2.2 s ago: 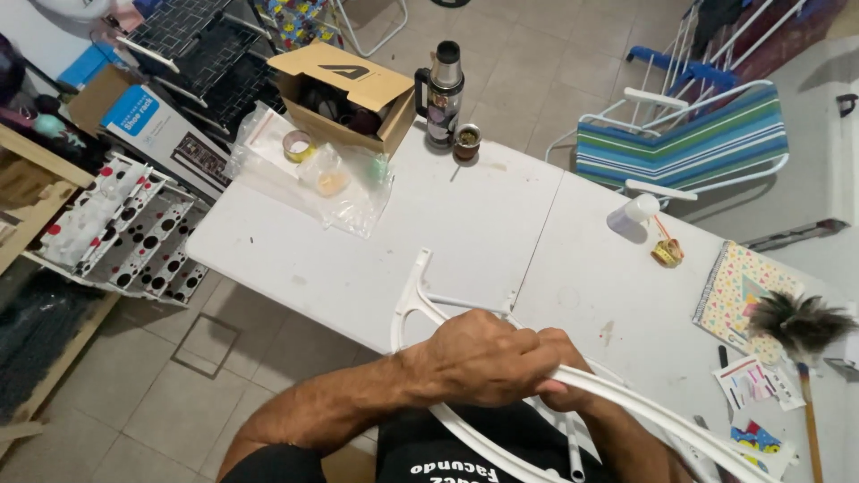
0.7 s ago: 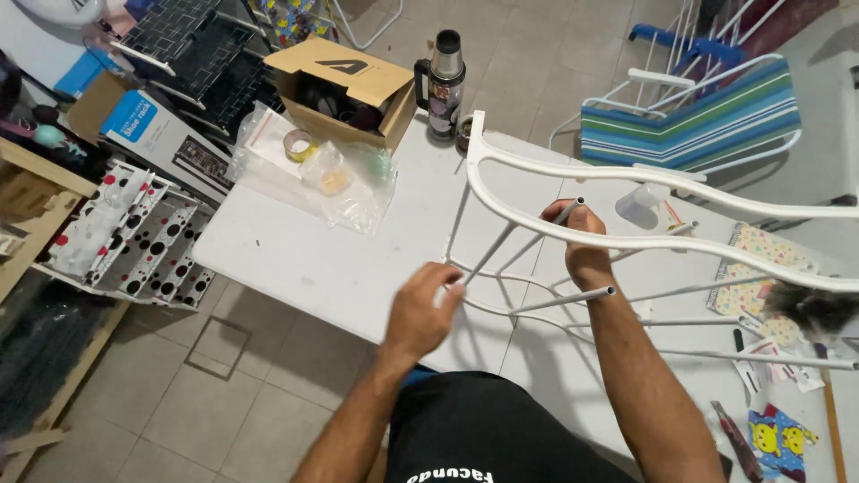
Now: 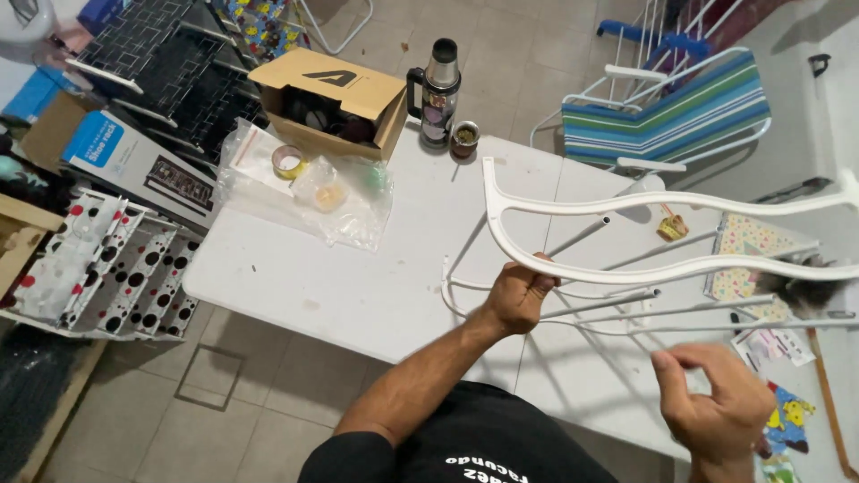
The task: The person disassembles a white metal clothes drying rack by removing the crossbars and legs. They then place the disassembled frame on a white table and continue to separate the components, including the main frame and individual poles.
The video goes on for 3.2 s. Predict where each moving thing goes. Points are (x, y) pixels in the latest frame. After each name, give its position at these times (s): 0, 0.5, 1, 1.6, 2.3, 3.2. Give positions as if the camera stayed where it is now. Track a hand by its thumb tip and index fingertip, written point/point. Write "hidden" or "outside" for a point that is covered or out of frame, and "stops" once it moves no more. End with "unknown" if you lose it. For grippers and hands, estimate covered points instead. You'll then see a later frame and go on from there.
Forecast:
white wavy plastic side frame: (664, 241) (650, 265) (646, 272) (639, 259) (619, 276) (620, 282)
white wavy plastic side frame: (550, 302) (547, 330) (548, 327) (545, 330) (544, 332) (541, 339)
white metal pole: (597, 305) hidden hidden (530, 324) hidden (613, 375)
white metal pole: (570, 243) (604, 264) hidden hidden hidden hidden
white metal pole: (517, 293) (511, 313) (514, 318) (517, 324) (522, 332) (506, 343)
white metal pole: (467, 244) (475, 260) (482, 263) (476, 263) (471, 275) (474, 279)
left hand: (552, 277)/(557, 284) (535, 299)/(524, 320) (527, 302)/(521, 317) (484, 236)/(491, 251) (490, 251)/(482, 265) (493, 264)/(484, 271)
right hand: (655, 346)/(664, 350) (513, 294)/(534, 283) (540, 324)/(566, 310) (497, 246)/(513, 200) (465, 253)/(478, 232) (470, 270)/(482, 245)

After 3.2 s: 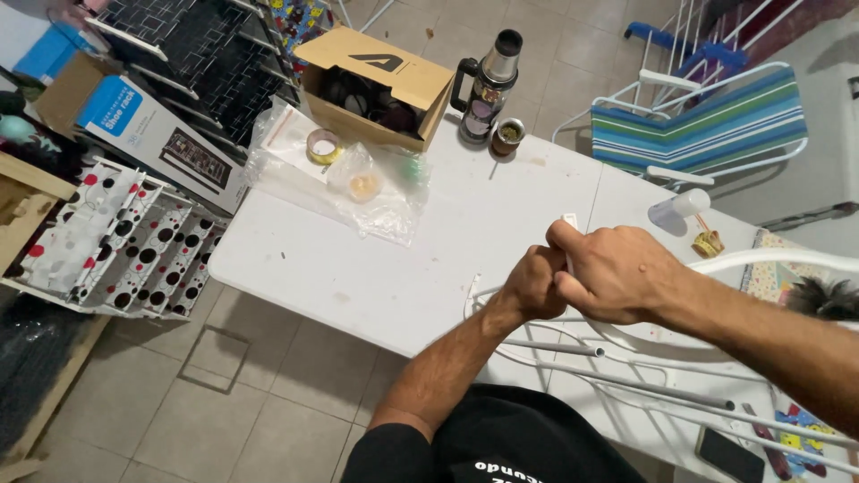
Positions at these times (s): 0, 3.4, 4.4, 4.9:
white wavy plastic side frame: (725, 306) (335, 303) (329, 283) (329, 283)
white wavy plastic side frame: (570, 343) (561, 368) (559, 376) (553, 371)
left hand: (572, 273)/(558, 278) (331, 301)/(333, 304) (458, 328)/(465, 315) (463, 329)/(448, 324)

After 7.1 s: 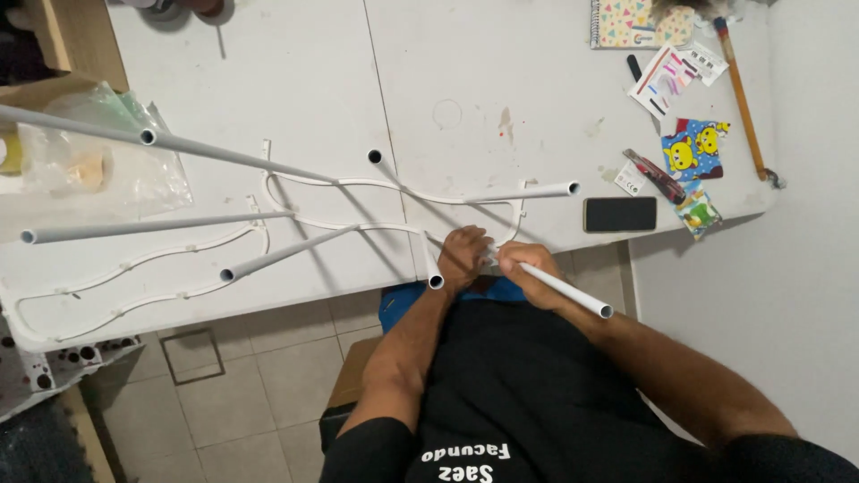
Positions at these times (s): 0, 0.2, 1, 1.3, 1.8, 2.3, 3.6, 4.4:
white wavy plastic side frame: (396, 209) (393, 214) (392, 215) (393, 213) (381, 207) (390, 208) (387, 211) (381, 189)
white metal pole: (553, 283) (552, 282) (572, 164) (543, 137) stops
white metal pole: (521, 195) (521, 195) (521, 195) (521, 195) (556, 186) (546, 155) (517, 122) (517, 122)
white metal pole: (431, 259) (431, 259) (431, 259) (431, 259) (431, 259) (431, 259) (446, 240) (463, 199)
left hand: (487, 258)/(489, 243) (493, 257)/(488, 248) (484, 242)/(482, 224) (478, 226)/(473, 205) (483, 224)/(467, 196) (489, 234)/(475, 204) (450, 257)/(427, 223) (451, 249)/(429, 216)
right hand: (501, 259)/(511, 284) (500, 263)/(526, 285) (570, 162)/(576, 150) (510, 187)/(522, 143) (467, 201)/(493, 210) (546, 173)/(552, 158) (408, 256)/(436, 247) (421, 255)/(454, 237)

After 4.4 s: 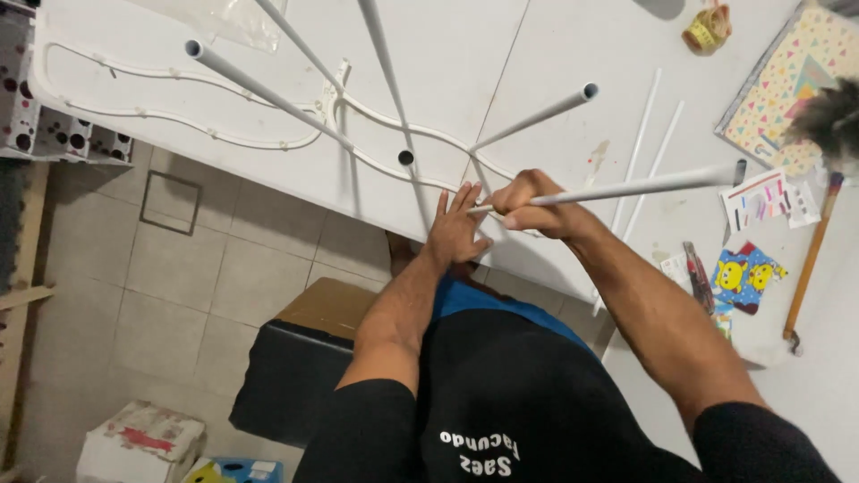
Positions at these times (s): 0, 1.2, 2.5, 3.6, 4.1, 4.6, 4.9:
white wavy plastic side frame: (450, 161) (461, 175) (460, 186) (455, 164) (445, 184) (447, 201) (445, 200)
white metal pole: (604, 192) (616, 161) (616, 161) (616, 161) hidden hidden hidden
white metal pole: (533, 121) (509, 119) (603, 198) (560, 191) (560, 191) (603, 192) (618, 197)
white metal pole: (409, 169) (409, 169) (409, 169) (458, 111) (628, 243) (652, 187) (633, 196)
left hand: (492, 249)/(488, 208) (488, 209)/(480, 165) (465, 233)/(461, 208) (422, 237)/(422, 191) (413, 241)/(419, 199) (405, 250)/(412, 212) (409, 246)/(414, 210)
right hand: (503, 228)/(542, 230) (478, 134)/(470, 142) (613, 221)/(630, 205) (348, 139)/(415, 142) (619, 242)/(624, 233) (605, 210)/(638, 194) (598, 213)/(640, 203)

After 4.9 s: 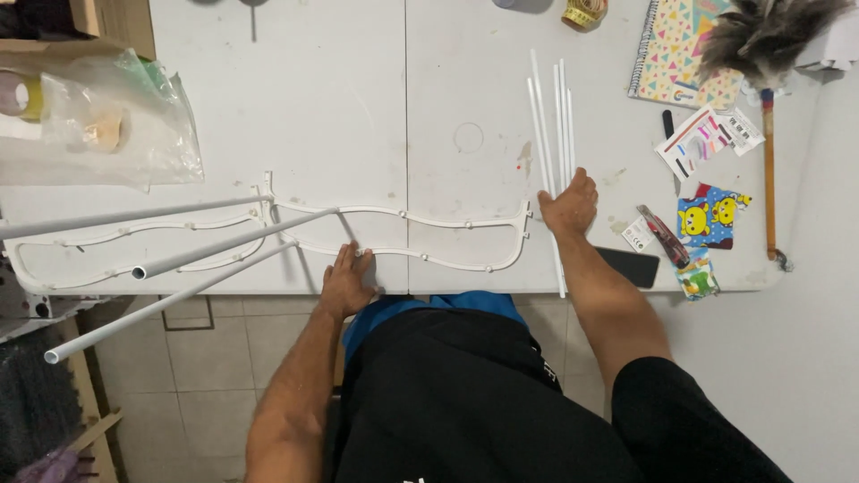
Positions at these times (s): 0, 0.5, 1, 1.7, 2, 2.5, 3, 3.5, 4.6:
white wavy plastic side frame: (396, 233) (402, 231) (410, 232) (403, 235) (391, 228) (397, 235) (410, 236) (407, 234) (395, 214)
white metal pole: (239, 241) (239, 241) (239, 241) (223, 152) (479, 169) (572, 244) (552, 178) hidden hidden
white metal pole: (174, 299) (174, 299) (174, 299) (174, 299) (174, 299) (174, 299) (174, 299) (176, 317) (174, 296)
left hand: (377, 290)/(370, 253) (374, 286)/(370, 249) (357, 247)/(349, 215) (363, 254)/(349, 213) (367, 254)/(350, 208) (357, 256)/(348, 217) (310, 295)/(298, 273) (322, 275)/(319, 241) (321, 280)/(314, 240)
right hand: (543, 196)/(581, 172) (561, 192)/(600, 174) (301, 250)/(307, 205) (207, 173)/(255, 188) (447, 69)/(474, 60) (568, 240)/(575, 226) (534, 181)/(537, 167) (216, 280)/(217, 272) (218, 279)/(244, 290)

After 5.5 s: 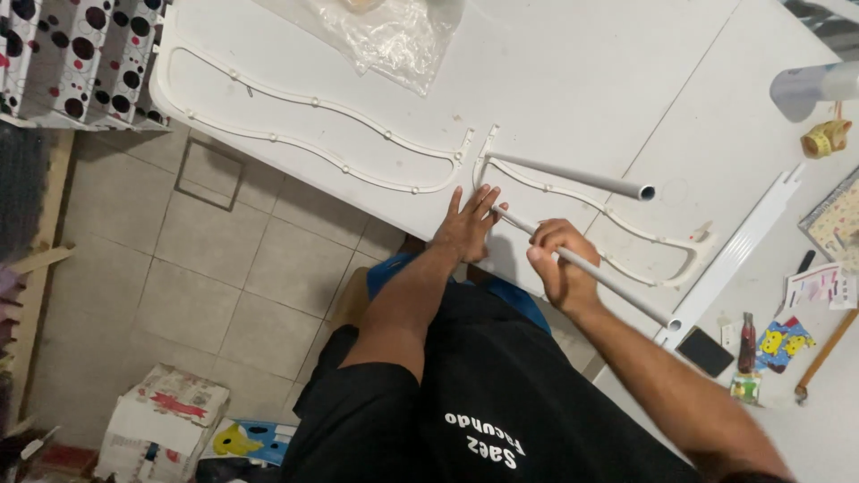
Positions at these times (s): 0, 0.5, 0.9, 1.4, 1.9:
white metal pole: (585, 266) (572, 298) (720, 289) (694, 334) (713, 298)
left hand: (489, 256)/(503, 213) (488, 255)/(508, 210) (491, 258)/(511, 209) (492, 257)/(509, 210) (489, 231)/(489, 197)
right hand: (524, 261)/(542, 265) (508, 274)/(553, 286) (636, 271)/(684, 289) (683, 324)/(674, 322) (706, 293)/(725, 280)

